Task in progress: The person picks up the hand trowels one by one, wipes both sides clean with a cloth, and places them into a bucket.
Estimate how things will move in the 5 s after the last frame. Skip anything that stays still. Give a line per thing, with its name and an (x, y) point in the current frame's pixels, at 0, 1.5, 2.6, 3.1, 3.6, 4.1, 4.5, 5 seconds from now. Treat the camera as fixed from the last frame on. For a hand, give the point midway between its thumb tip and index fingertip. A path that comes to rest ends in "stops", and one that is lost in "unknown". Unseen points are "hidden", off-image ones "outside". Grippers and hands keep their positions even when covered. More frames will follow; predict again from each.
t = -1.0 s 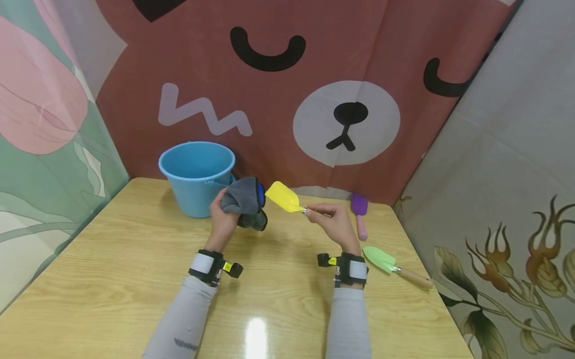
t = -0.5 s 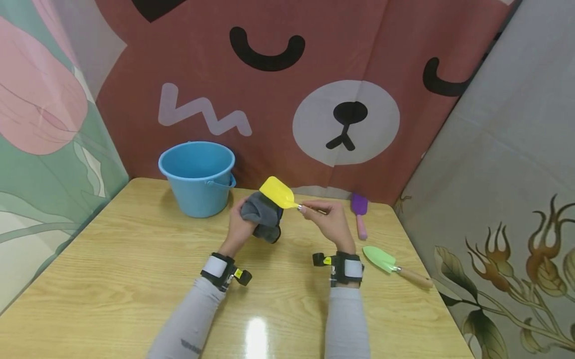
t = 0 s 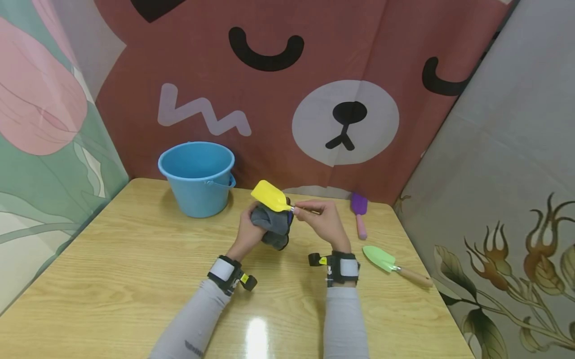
gray cleaning cloth: (273, 223) (261, 218) (240, 197) (256, 208) (272, 222) (272, 224) (271, 224) (267, 222)
yellow trowel with wooden handle: (284, 204) (283, 211) (290, 213) (297, 202) (283, 205) (280, 210) stops
left hand: (275, 208) (261, 199) (236, 189) (255, 195) (273, 207) (273, 208) (271, 206) (267, 205)
right hand: (296, 209) (296, 216) (301, 215) (309, 207) (298, 208) (292, 214) stops

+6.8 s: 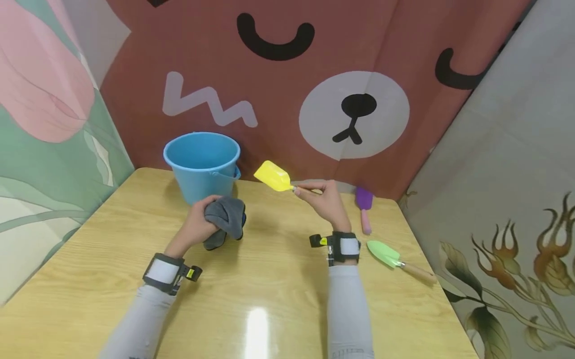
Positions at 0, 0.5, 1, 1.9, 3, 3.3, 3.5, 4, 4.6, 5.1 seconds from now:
gray cleaning cloth: (226, 219) (219, 239) (214, 245) (215, 244) (219, 250) (219, 251) (218, 251) (219, 249) (240, 213) (263, 196)
yellow trowel with wooden handle: (287, 184) (238, 152) (219, 157) (226, 155) (229, 160) stops
purple trowel with pink handle: (364, 208) (364, 208) (364, 208) (364, 208) (364, 208) (364, 208) (363, 208) (352, 217) (319, 219) (298, 223)
left hand: (230, 210) (220, 234) (218, 250) (219, 248) (215, 253) (215, 253) (215, 253) (215, 250) (241, 213) (264, 198)
right hand: (298, 188) (249, 153) (226, 152) (224, 159) (364, 221) (367, 221) (369, 219) (362, 224) (335, 225) (313, 226)

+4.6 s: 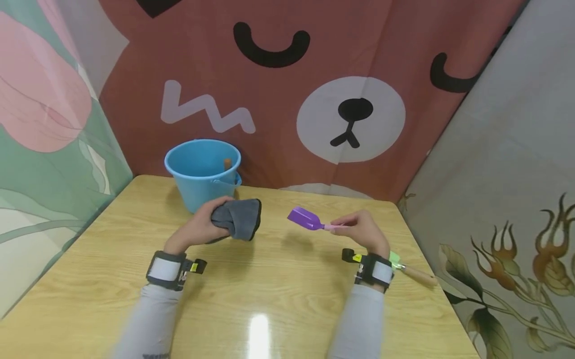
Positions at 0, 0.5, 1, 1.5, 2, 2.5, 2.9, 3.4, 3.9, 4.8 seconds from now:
gray cleaning cloth: (238, 218) (260, 202) (278, 217) (280, 219) (276, 221) (267, 221) (260, 220) (249, 214) (256, 201) (281, 214)
purple trowel with pink handle: (316, 223) (295, 228) (294, 228) (291, 226) (289, 228) (293, 227) stops
left hand: (240, 218) (262, 203) (281, 222) (285, 222) (278, 227) (271, 225) (266, 223) (257, 214) (261, 205) (287, 222)
right hand: (333, 229) (311, 230) (305, 229) (302, 228) (302, 228) (308, 228) (312, 227) (317, 226) (314, 226) (305, 225)

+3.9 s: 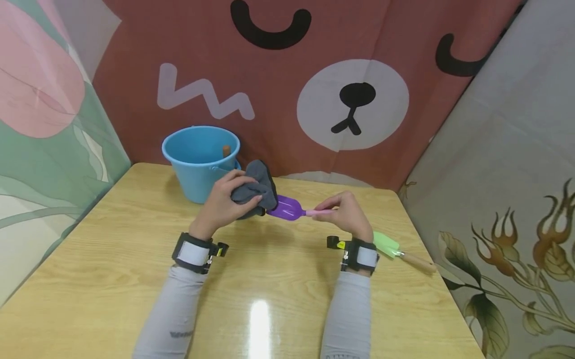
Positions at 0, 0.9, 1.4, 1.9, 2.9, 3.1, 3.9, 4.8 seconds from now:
gray cleaning cloth: (256, 189) (282, 203) (285, 212) (280, 211) (269, 208) (266, 207) (255, 194) (278, 208)
left hand: (261, 193) (287, 210) (289, 219) (283, 218) (271, 212) (269, 211) (258, 199) (286, 212)

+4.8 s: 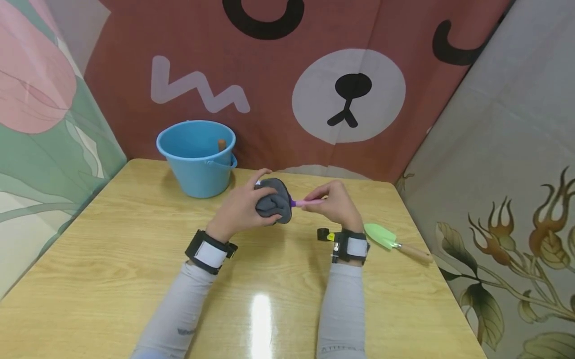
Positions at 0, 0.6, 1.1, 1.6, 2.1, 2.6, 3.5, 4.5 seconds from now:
gray cleaning cloth: (273, 201) (277, 203) (273, 203) (270, 204) (262, 206) (252, 206) (248, 193) (274, 203)
left hand: (281, 206) (283, 212) (278, 213) (273, 213) (265, 211) (255, 208) (253, 195) (280, 212)

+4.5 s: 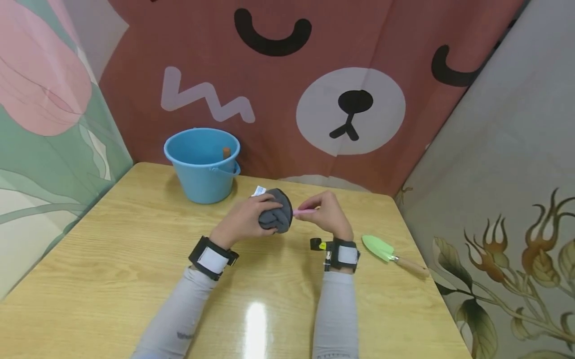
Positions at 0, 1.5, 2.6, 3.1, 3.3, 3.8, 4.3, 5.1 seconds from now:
gray cleaning cloth: (276, 210) (267, 207) (253, 205) (244, 200) (245, 197) (265, 195) (281, 207) (275, 209)
left hand: (281, 219) (271, 217) (257, 208) (249, 202) (250, 199) (269, 203) (285, 217) (277, 220)
right hand: (298, 213) (305, 214) (314, 214) (315, 213) (313, 212) (306, 213) stops

